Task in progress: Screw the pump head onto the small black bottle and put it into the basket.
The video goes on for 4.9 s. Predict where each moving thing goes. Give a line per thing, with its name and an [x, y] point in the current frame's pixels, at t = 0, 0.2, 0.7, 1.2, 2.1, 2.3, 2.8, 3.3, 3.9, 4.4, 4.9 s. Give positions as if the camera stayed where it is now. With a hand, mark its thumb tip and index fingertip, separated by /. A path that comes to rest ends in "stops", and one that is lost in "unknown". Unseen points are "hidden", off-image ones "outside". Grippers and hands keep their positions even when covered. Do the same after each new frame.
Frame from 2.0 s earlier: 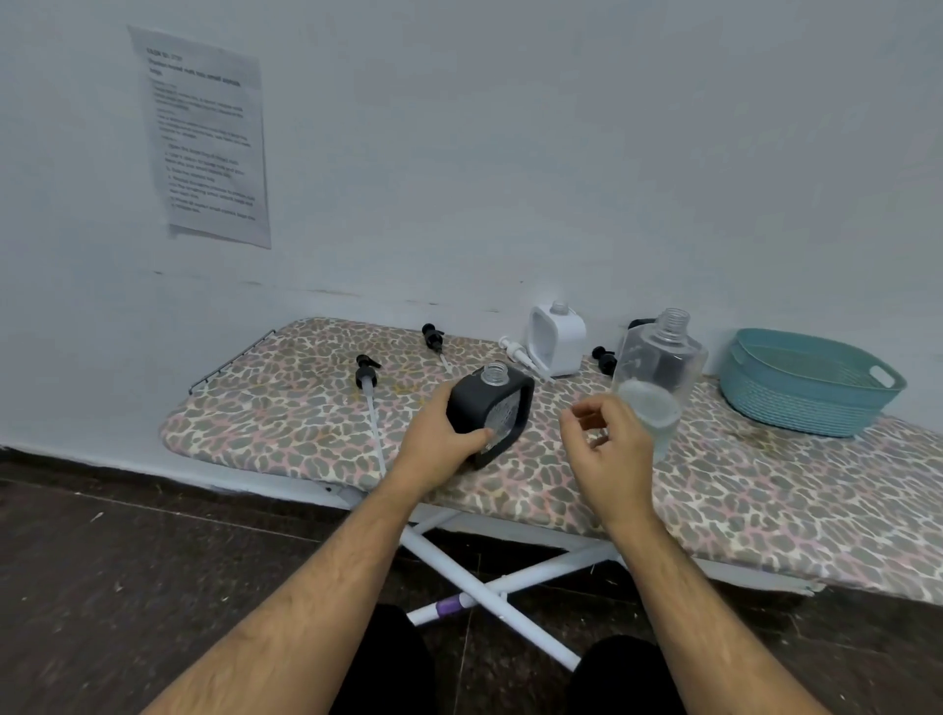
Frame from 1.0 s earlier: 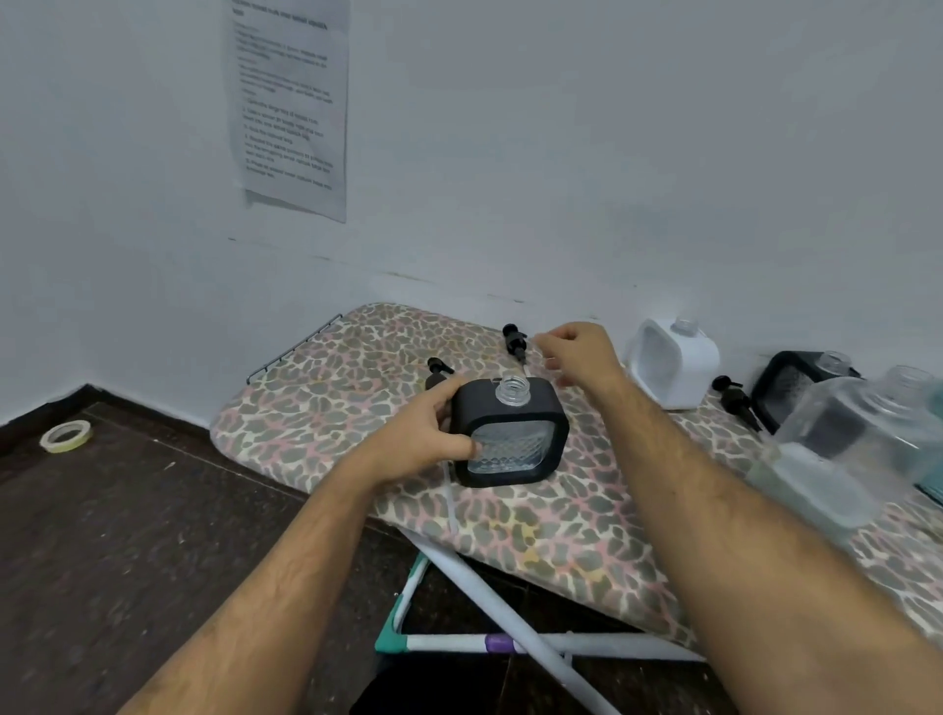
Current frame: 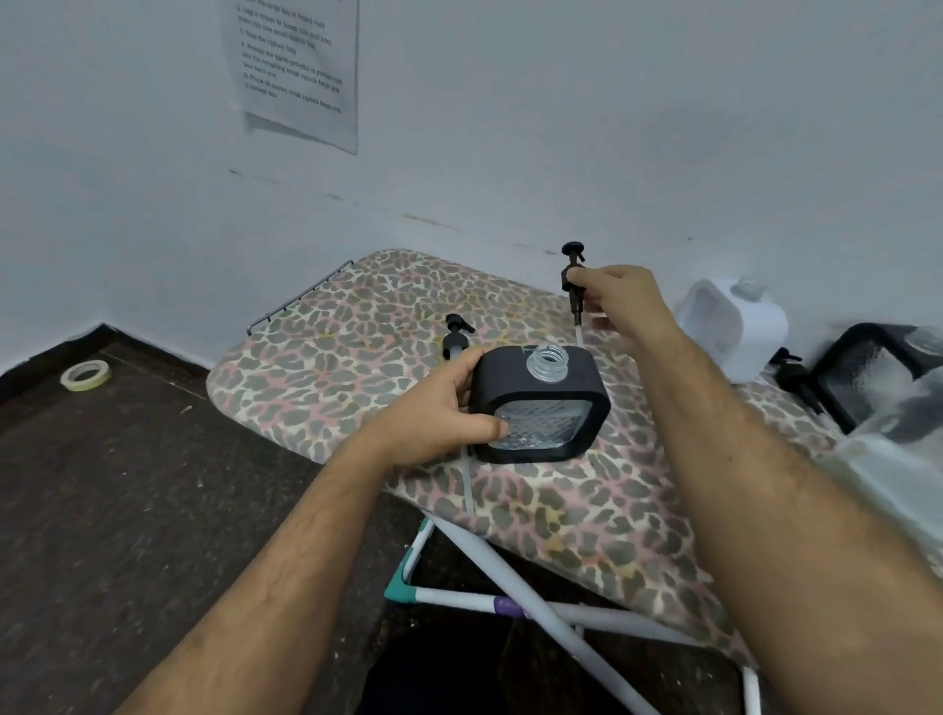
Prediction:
small black square bottle: [539, 405] [548, 417] [609, 465] [626, 473] stops
black pump head with short tube: [575, 280] [627, 249] [787, 238] [748, 333] [670, 412] [664, 408] [666, 408] [662, 415] [654, 408] [660, 411] [656, 403]
left hand: [508, 425]/[519, 361] [520, 435]/[529, 367] [575, 487]/[585, 415] [594, 494]/[609, 417] [591, 495]/[600, 412] [591, 499]/[604, 417] [590, 496]/[605, 425] [589, 498]/[605, 425] [587, 501]/[600, 424] [584, 493]/[595, 419] [589, 501]/[601, 425]
right hand: [568, 276]/[575, 294] [622, 242]/[618, 259] [774, 238]/[778, 225] [727, 341]/[735, 316] [650, 426]/[669, 402] [637, 432]/[664, 408] [637, 427]/[656, 396] [650, 424]/[651, 395] [636, 424]/[659, 389] [664, 431]/[690, 331] [649, 423]/[671, 333]

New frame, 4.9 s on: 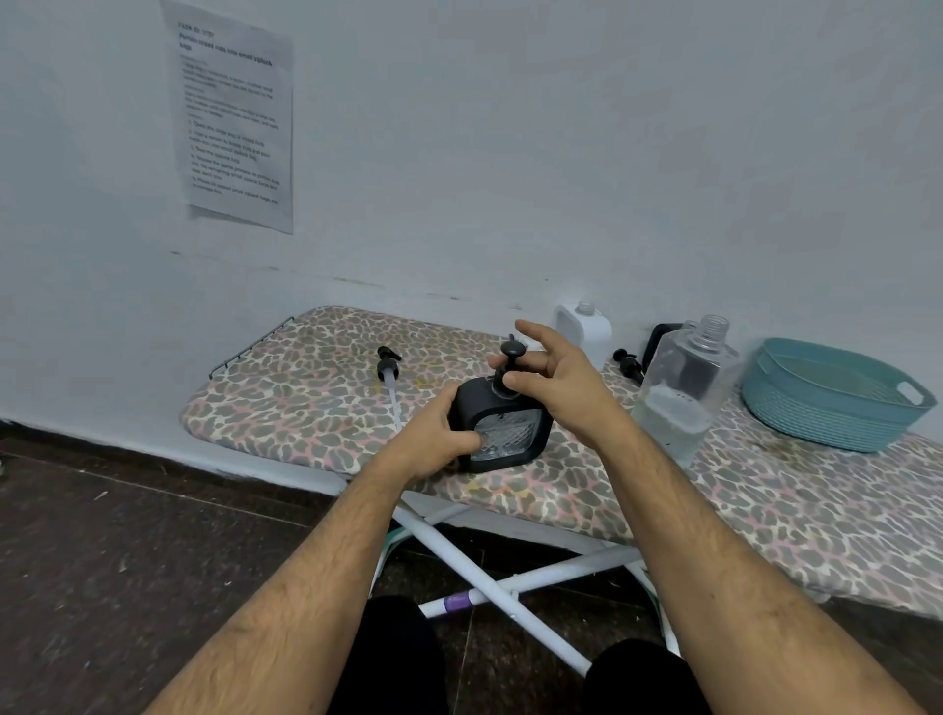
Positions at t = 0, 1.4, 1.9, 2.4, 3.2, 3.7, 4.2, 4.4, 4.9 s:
small black square bottle: [501, 425] [497, 426] [498, 424] [491, 424] [492, 425] [505, 431] [631, 424] [733, 420] [910, 404]
black pump head with short tube: [508, 367] [509, 368] [509, 366] [510, 369] [503, 369] [512, 375] [645, 344] [763, 337] outside
left hand: [482, 442]/[485, 394] [498, 441]/[481, 391] [497, 441]/[480, 392] [497, 439]/[479, 393] [494, 439]/[479, 392] [494, 454]/[482, 398] [602, 444]/[601, 379] [706, 435]/[687, 366] [862, 417]/[817, 362]
right hand: [506, 380]/[513, 328] [485, 380]/[501, 369] [490, 385]/[503, 369] [485, 375]/[514, 373] [486, 388]/[502, 365] [540, 437]/[539, 386] [685, 432]/[678, 373] [798, 434]/[796, 380] outside

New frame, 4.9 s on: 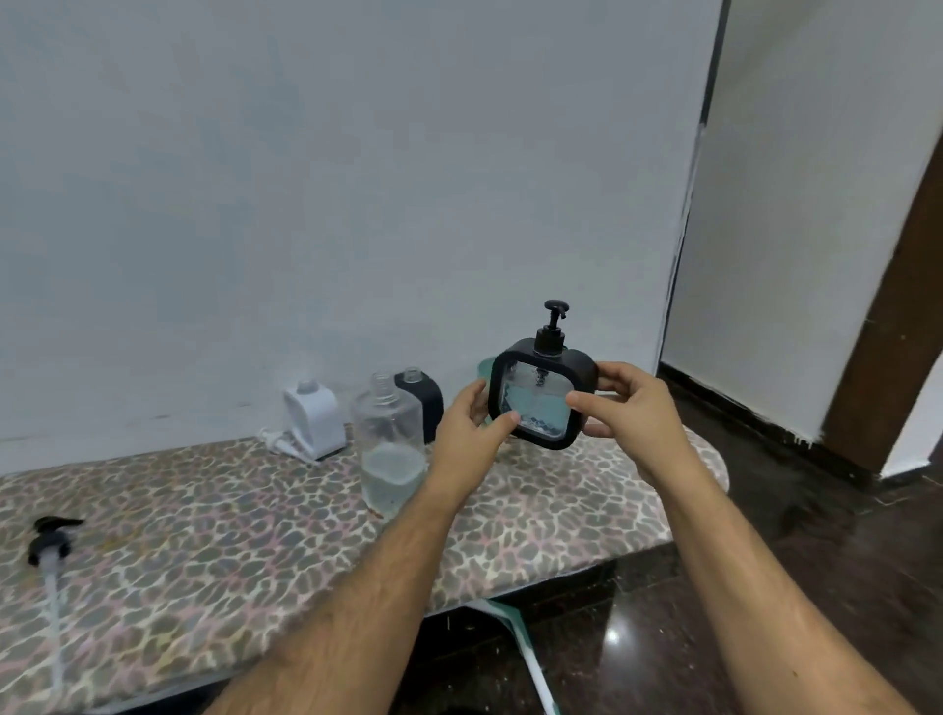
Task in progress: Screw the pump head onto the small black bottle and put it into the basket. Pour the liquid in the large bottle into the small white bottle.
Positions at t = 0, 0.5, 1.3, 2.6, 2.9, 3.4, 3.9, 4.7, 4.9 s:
small black square bottle: [541, 394] [565, 346] [560, 366] [568, 372] stops
black pump head with short tube: [551, 330] [574, 298] [559, 332] [572, 347] stops
large clear bottle: [389, 445] [389, 445] [389, 445] [389, 445] [389, 445] [389, 445] [407, 442] [410, 436] [412, 436]
small white square bottle: [314, 420] [314, 420] [314, 420] [314, 420] [314, 420] [314, 420] [314, 420] [325, 401] [331, 409]
left hand: [516, 415]/[485, 379] [543, 393]/[518, 361] [529, 394]/[537, 371] [547, 410]/[532, 367] [531, 457]/[525, 419] [370, 475]/[377, 464] [322, 427]/[301, 415] [347, 398]/[311, 391] [335, 402]/[312, 386]
right hand: [567, 397]/[577, 368] [570, 338]/[590, 330] [556, 361]/[582, 355] [573, 364]/[579, 366] [552, 386]/[552, 392] [423, 437]/[452, 411] [365, 475]/[423, 422] [377, 472]/[416, 434] [381, 471]/[419, 433]

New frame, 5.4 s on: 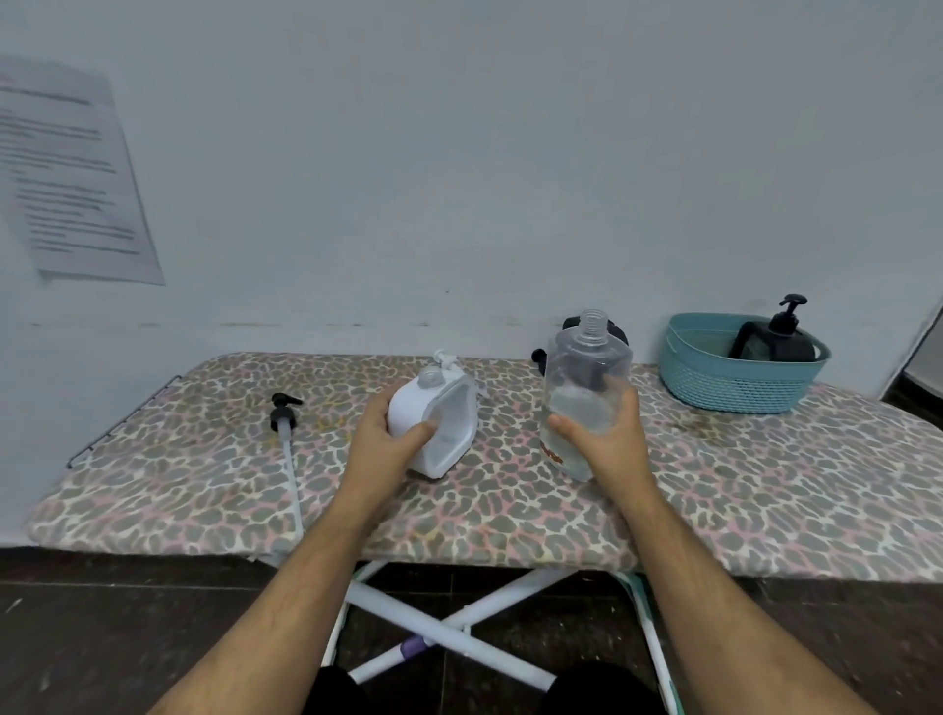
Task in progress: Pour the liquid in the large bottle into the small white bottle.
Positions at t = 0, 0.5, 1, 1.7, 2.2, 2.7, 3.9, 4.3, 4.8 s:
large clear bottle: [585, 395] [556, 394] [546, 396] [542, 390] [541, 382] [556, 379] [571, 377] stops
small white square bottle: [435, 420] [440, 425] [448, 432] [448, 438] [457, 432] [466, 432] [478, 428] stops
left hand: [432, 420]/[412, 386] [455, 442]/[421, 396] [476, 450]/[429, 401] [464, 468]/[443, 384] [473, 464]/[451, 383] [486, 466]/[450, 378] [491, 465]/[467, 377] stops
right hand: [547, 418]/[599, 374] [534, 415]/[557, 363] [553, 427]/[549, 367] [546, 421]/[537, 357] [547, 410]/[534, 346] [566, 405]/[547, 343] [582, 405]/[560, 342] [582, 405]/[562, 342] [594, 405]/[567, 342]

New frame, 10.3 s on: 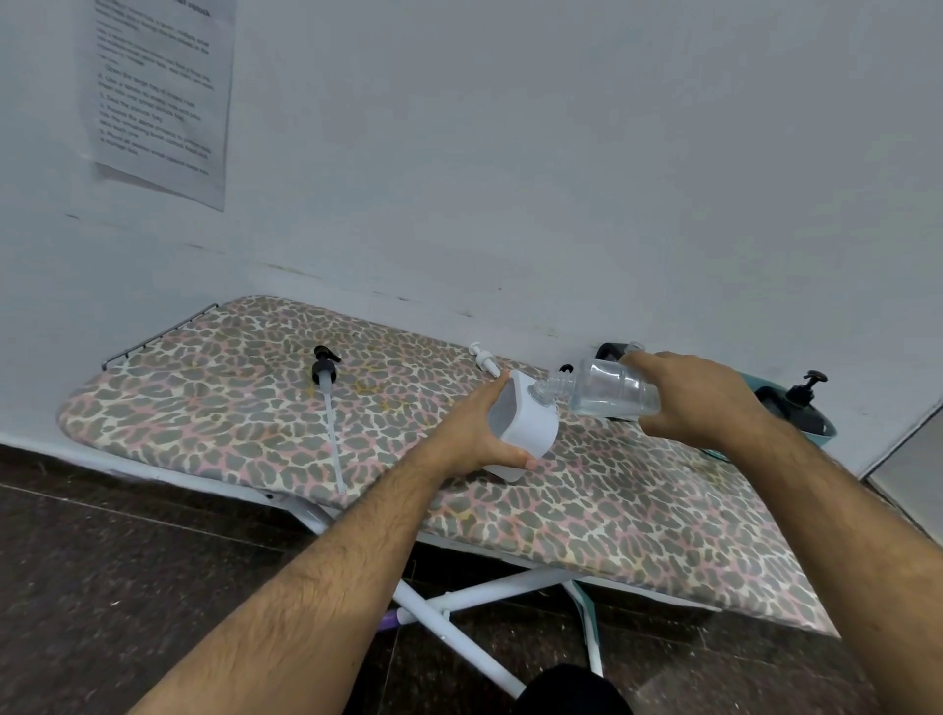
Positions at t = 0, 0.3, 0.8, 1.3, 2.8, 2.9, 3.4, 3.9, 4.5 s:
large clear bottle: [620, 389] [620, 387] [618, 388] [617, 387] [616, 385] [616, 386] [616, 385] [605, 395] [604, 412]
right hand: [637, 415]/[619, 357] [635, 415]/[618, 357] [635, 413]/[618, 356] [635, 411]/[616, 355] [630, 409]/[615, 353] [631, 408]/[613, 352] [628, 408]/[612, 352] [621, 426]/[609, 367] [589, 437]/[603, 390]

